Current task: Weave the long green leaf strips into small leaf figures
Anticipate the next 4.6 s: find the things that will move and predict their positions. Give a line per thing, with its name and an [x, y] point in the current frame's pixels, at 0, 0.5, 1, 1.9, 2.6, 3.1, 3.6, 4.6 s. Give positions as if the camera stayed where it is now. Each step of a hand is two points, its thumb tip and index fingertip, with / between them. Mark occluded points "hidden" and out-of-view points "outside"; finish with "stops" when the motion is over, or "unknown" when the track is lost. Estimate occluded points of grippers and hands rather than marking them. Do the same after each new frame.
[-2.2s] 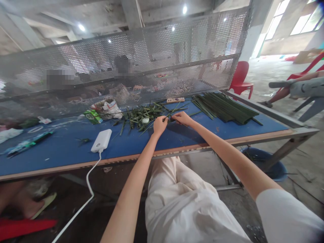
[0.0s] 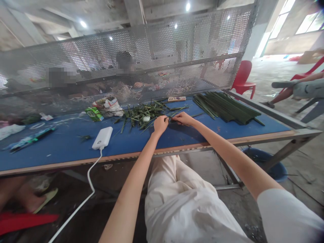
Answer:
green leaf strip figure with long loose ends: [170, 118] [165, 115] [170, 114] [173, 113] [175, 113] [175, 113] [172, 114] [175, 114]
left hand: [168, 118]/[169, 121] [167, 116]/[169, 114] [171, 116]/[172, 115] [172, 116]/[172, 116] [170, 118]/[172, 117] [171, 117]/[173, 117] [173, 115]/[172, 117] [176, 118]/[176, 121]
right hand: [172, 118]/[174, 123] [184, 106]/[183, 104] unknown

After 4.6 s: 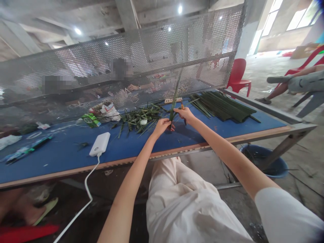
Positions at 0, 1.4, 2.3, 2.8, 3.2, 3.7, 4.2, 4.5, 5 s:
green leaf strip figure with long loose ends: [172, 117] [169, 117] [164, 115] [166, 117] [171, 118] [168, 116] [166, 115] [167, 117] [169, 116]
left hand: [172, 120]/[173, 123] [172, 120]/[171, 122] [166, 117]/[166, 120] [167, 118]/[167, 120] [173, 121]/[173, 122] [170, 118]/[172, 120] [166, 118]/[167, 119] [169, 120]/[170, 121] [168, 118]/[170, 119]
right hand: [173, 108]/[179, 112] [171, 110]/[171, 114] [173, 106]/[168, 109] [170, 110]/[169, 113] [171, 108]/[171, 111] [169, 113]/[172, 117] unknown

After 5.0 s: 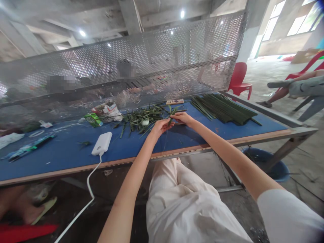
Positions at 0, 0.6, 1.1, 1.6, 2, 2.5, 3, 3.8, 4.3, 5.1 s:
left hand: [170, 119]/[172, 120] [171, 120]/[170, 121] [173, 119]/[172, 122] [175, 121]/[174, 124] [175, 121]/[174, 124] [167, 116]/[167, 119] [172, 118]/[171, 121] [171, 118]/[170, 122] [171, 118]/[170, 121] [164, 115]/[164, 117]
right hand: [170, 116]/[176, 119] [170, 115]/[173, 119] [174, 109]/[175, 115] [180, 112]/[174, 111] [181, 108]/[177, 108] [181, 107]/[178, 106] [172, 110]/[172, 111] [170, 113]/[171, 114] [170, 114]/[168, 110] [169, 119]/[165, 115]

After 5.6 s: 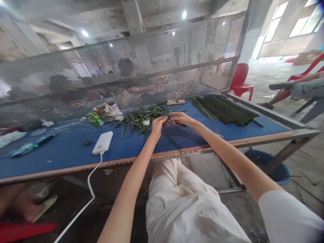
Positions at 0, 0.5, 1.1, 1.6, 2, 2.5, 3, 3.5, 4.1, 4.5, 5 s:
right hand: [170, 119]/[166, 115] [169, 118]/[167, 115] [170, 119]/[166, 116] [170, 120]/[166, 116] [169, 121]/[166, 113] [176, 107]/[178, 109] [178, 107]/[176, 108] [176, 114]/[178, 115] [171, 115]/[177, 119] [171, 117]/[175, 119] [169, 122]/[166, 119]

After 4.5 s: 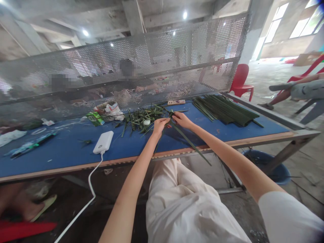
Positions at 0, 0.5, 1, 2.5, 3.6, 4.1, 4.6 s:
right hand: [172, 117]/[176, 119] [170, 122]/[166, 119] [170, 120]/[166, 117] [170, 119]/[166, 117] [173, 119]/[167, 117] [172, 120]/[167, 118] [170, 123]/[167, 120]

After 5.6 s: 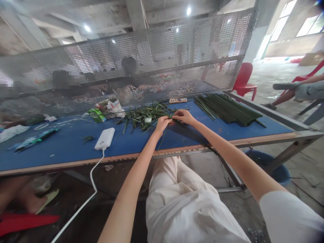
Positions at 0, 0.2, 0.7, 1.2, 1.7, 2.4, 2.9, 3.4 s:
right hand: [171, 117]/[175, 117] [172, 117]/[175, 118] [173, 110]/[175, 115] [169, 119]/[172, 121] [171, 115]/[173, 117] [174, 111]/[176, 115] stops

